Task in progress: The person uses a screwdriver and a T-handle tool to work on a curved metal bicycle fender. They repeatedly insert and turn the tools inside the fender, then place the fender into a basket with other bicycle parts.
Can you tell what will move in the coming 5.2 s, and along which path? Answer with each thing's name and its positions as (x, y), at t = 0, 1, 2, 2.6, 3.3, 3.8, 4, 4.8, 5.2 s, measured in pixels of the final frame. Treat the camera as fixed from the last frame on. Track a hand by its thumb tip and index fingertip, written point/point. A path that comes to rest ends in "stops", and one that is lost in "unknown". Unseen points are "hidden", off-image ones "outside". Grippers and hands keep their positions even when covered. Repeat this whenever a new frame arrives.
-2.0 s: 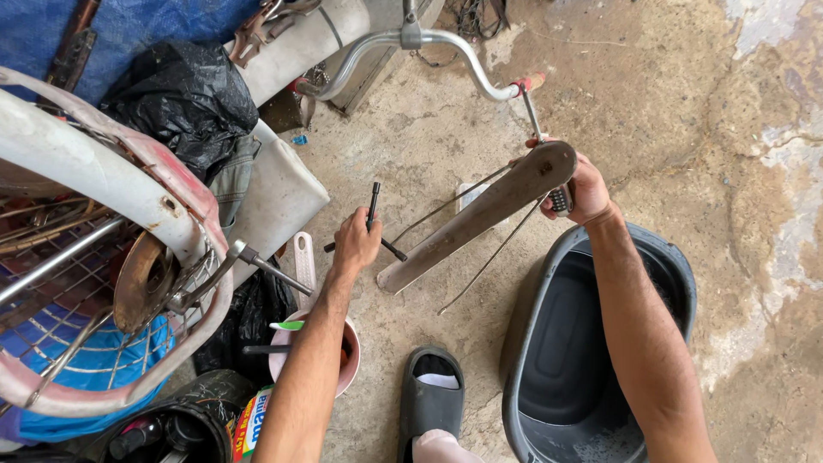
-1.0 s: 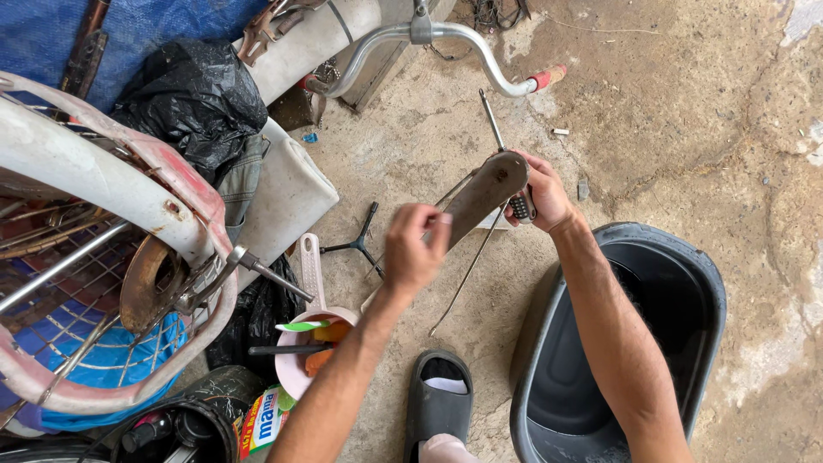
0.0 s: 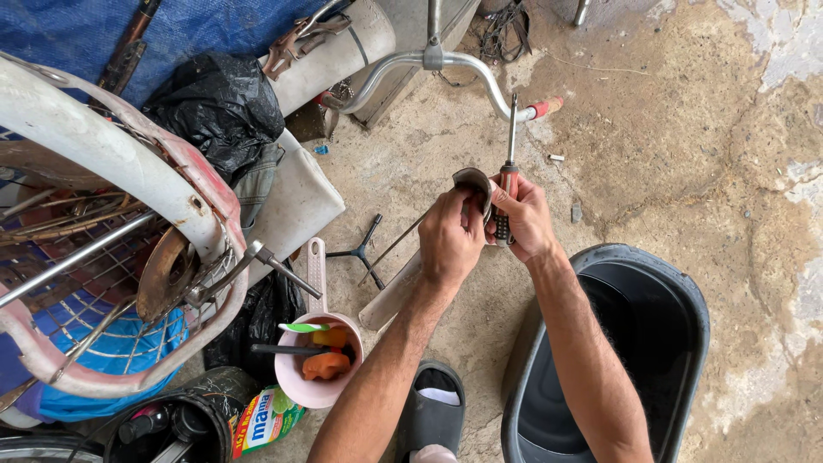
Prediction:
curved metal bicycle fender with wire stay: (417, 268) (408, 274) (411, 287) (425, 290) (434, 290) (443, 286) (446, 276) (452, 263) (443, 269)
red and black handled screwdriver: (509, 167) (504, 167) (518, 260) (535, 265) (544, 255) (557, 262) (566, 260) (566, 279) (555, 278)
left hand: (475, 200)/(471, 194) (466, 205)/(467, 201) (409, 270)/(416, 260) (427, 278)/(432, 273) (438, 280)/(442, 270) (447, 289)/(456, 282) (449, 277)/(455, 278) (455, 265)/(462, 259) (449, 273)/(459, 264)
right hand: (491, 184)/(488, 187) (477, 186)/(470, 189) (552, 275)/(535, 248) (570, 273)/(548, 251) (578, 254)/(553, 237) (589, 271)/(566, 243) (596, 258)/(578, 251) (591, 301)/(576, 271) (580, 302)/(581, 282)

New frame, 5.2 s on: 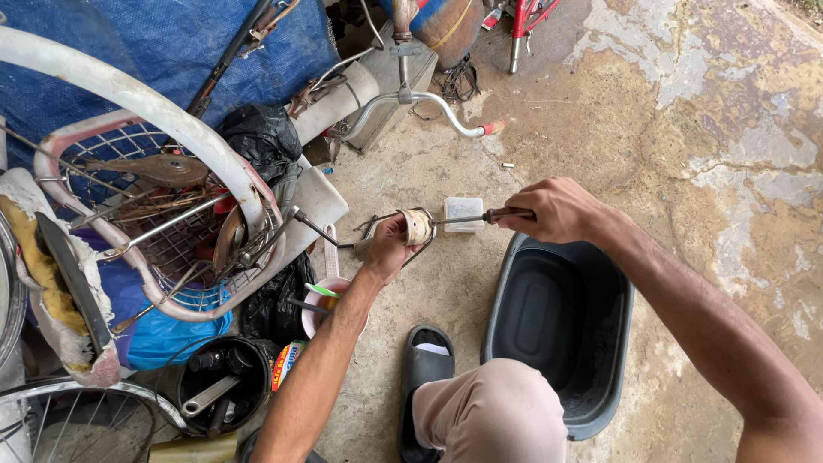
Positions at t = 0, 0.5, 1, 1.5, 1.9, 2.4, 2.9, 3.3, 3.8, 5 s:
curved metal bicycle fender with wire stay: (417, 229) (406, 217) (375, 233) (381, 248) (407, 217) (419, 212) (420, 206) (427, 210) (442, 200) (404, 230)
red and black handled screwdriver: (489, 216) (481, 211) (427, 190) (438, 177) (460, 160) (474, 157) (475, 149) (487, 160) (497, 161) (458, 176)
black three-way T-handle socket wrench: (359, 242) (359, 242) (359, 242) (359, 242) (359, 242) (358, 248) (360, 250) (363, 247) (381, 231) (406, 251)
left hand: (421, 231)/(427, 224) (409, 217)/(413, 212) (416, 200)/(418, 196) (426, 203)/(429, 193) (372, 233)/(372, 233) (358, 257)/(358, 251) (360, 263)/(354, 253) (367, 257)/(356, 250) (392, 233)/(388, 228) (420, 244)/(414, 234)
right hand: (505, 226)/(508, 220) (492, 225)/(500, 209) (417, 224)/(433, 185) (425, 209)/(438, 178) (442, 188)/(454, 178) (457, 182)/(465, 180) (459, 178)/(465, 172) (471, 187)/(475, 181) (476, 188)/(481, 179) (434, 214)/(441, 200)

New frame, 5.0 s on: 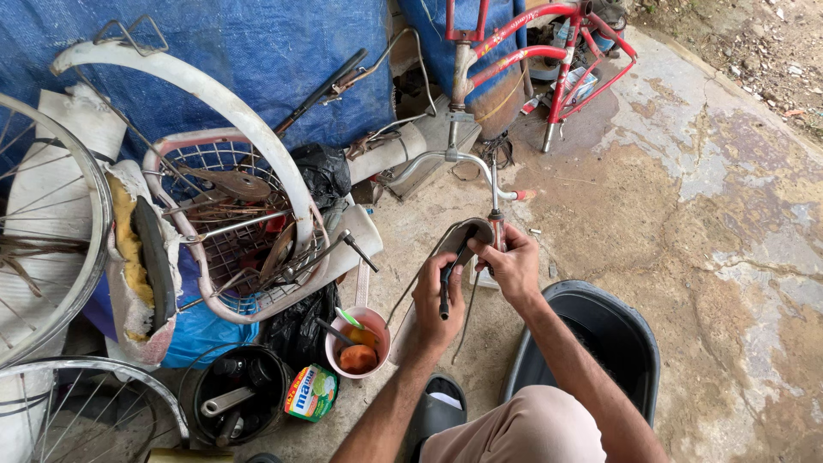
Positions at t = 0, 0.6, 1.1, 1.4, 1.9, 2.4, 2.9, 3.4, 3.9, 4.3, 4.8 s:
curved metal bicycle fender with wire stay: (444, 255) (439, 248) (427, 275) (433, 278) (429, 280) (430, 295) (432, 283) (428, 269) (419, 265) stops
red and black handled screwdriver: (495, 213) (461, 233) (499, 245) (507, 250) (507, 258) (502, 280) (512, 274) (506, 264) (497, 262) (499, 269) (497, 263)
black three-way T-handle socket wrench: (447, 270) (401, 291) (365, 287) (365, 287) (369, 283) (386, 284) (392, 268) (380, 261) (372, 259) stops
left hand: (459, 266)/(454, 258) (432, 261)/(434, 250) (412, 267)/(414, 257) (413, 272)/(418, 264) (414, 278)/(417, 269) (418, 290)/(419, 285) (423, 274)/(425, 271) (415, 270)/(416, 268) (408, 265)/(408, 263) (406, 268)/(407, 266) (405, 269)/(405, 269)
right hand: (471, 244)/(478, 233) (465, 264)/(461, 225) (523, 252)/(504, 238) (527, 250)/(516, 245) (524, 258)/(515, 253) (518, 285)/(518, 282) (530, 282)/(526, 273) (522, 278)/(518, 259) (519, 271)/(513, 257) (517, 274)/(509, 275) (517, 281)/(505, 258)

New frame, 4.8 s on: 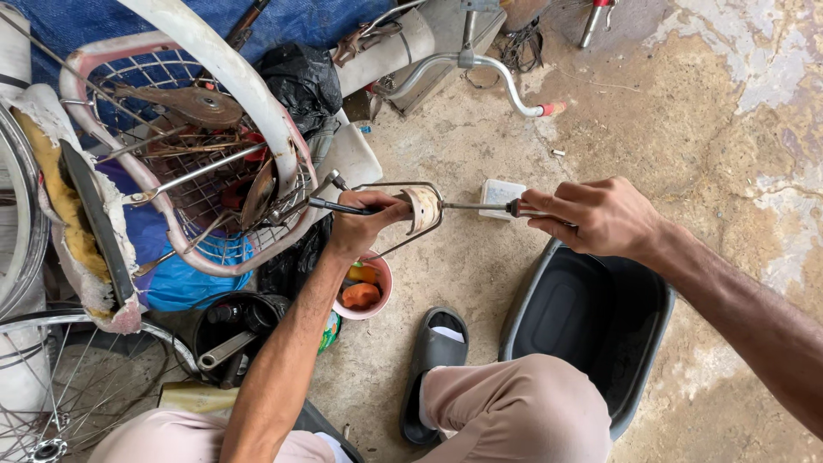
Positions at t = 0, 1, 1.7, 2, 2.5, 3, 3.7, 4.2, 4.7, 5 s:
red and black handled screwdriver: (514, 207) (514, 218) (506, 216) (508, 224) (506, 220) (511, 220) (511, 229) (512, 232) (511, 227) (508, 216)
right hand: (536, 230)/(525, 202) (533, 227)/(521, 219) (535, 222)/(519, 207) (538, 233)/(527, 230) (528, 243)/(513, 215) (535, 225)/(519, 208) (537, 248)/(524, 232) (534, 257)/(517, 228) (529, 241)/(520, 211) (538, 210)/(515, 208)

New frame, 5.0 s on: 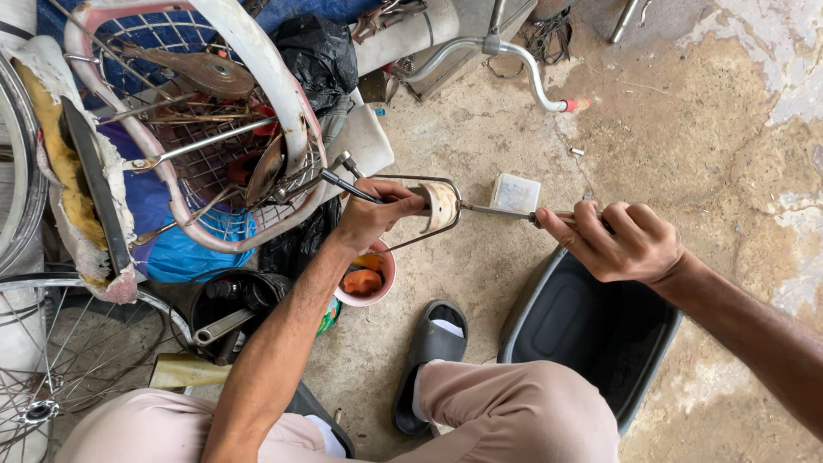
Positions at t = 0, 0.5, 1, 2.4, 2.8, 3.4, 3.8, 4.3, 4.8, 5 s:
curved metal bicycle fender with wire stay: (436, 206) (434, 212) (442, 204) (424, 206) (416, 207) (409, 192) (436, 206) (424, 204) (439, 203) (435, 206)
red and black handled screwdriver: (532, 216) (538, 220) (536, 220) (523, 221) (518, 215) (508, 193) (518, 196) (518, 198) (499, 185) (471, 185)
black three-way T-handle socket wrench: (363, 194) (366, 192) (372, 192) (353, 189) (342, 195) (343, 181) (353, 175) (348, 183) (352, 180) (375, 203)
left hand: (419, 205)/(419, 207) (422, 200)/(422, 202) (425, 202)/(424, 202) (409, 204)/(410, 198) (397, 204)/(399, 199) (397, 188)/(396, 184) (405, 187)/(405, 183) (404, 187)/(406, 185) (410, 187)/(413, 189) (426, 194)/(427, 196)
right hand: (564, 211)/(542, 208) (570, 229)/(554, 233) (552, 241)/(546, 214) (543, 239)/(526, 215) (537, 236)/(517, 208) (539, 203)/(523, 178) (537, 204)/(524, 202) (531, 220)/(525, 192) (508, 196)/(505, 180) (464, 203)/(464, 186)

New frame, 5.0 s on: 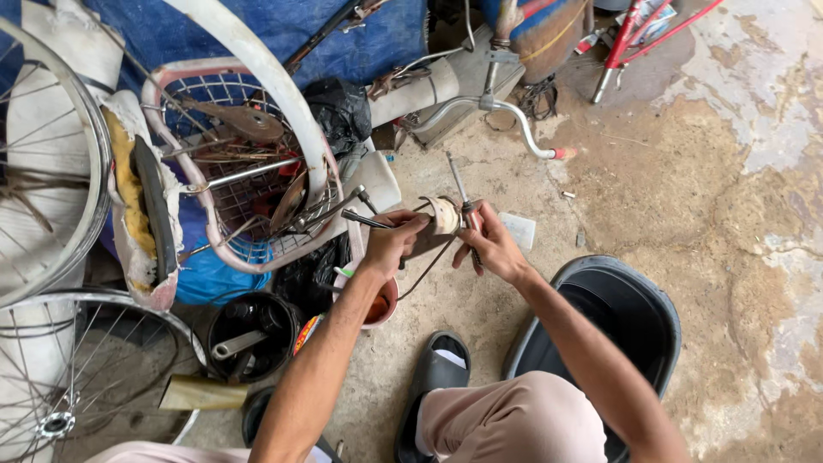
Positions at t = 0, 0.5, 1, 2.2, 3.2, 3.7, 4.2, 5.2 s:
curved metal bicycle fender with wire stay: (435, 228) (437, 222) (425, 242) (410, 240) (415, 235) (399, 229) (400, 227) (405, 251)
red and black handled screwdriver: (467, 207) (486, 199) (510, 189) (518, 223) (512, 232) (498, 244) (492, 239) hidden
black three-way T-handle socket wrench: (379, 225) (400, 236) (434, 246) (444, 243) (456, 232) (431, 217) (430, 220) (461, 250)
left hand: (426, 216)/(427, 219) (441, 225)/(442, 224) (460, 236)/(460, 216) (457, 238)/(451, 233) (474, 226)/(461, 220) (453, 223)/(437, 214) (452, 225)/(435, 215) (475, 246)/(465, 237)
right hand: (461, 223)/(461, 209) (455, 234)/(469, 203) (490, 207)/(491, 199) (487, 236)/(499, 229) (487, 242)/(493, 237) (494, 247)/(492, 239) (490, 245)/(488, 238) (493, 272)/(483, 261)

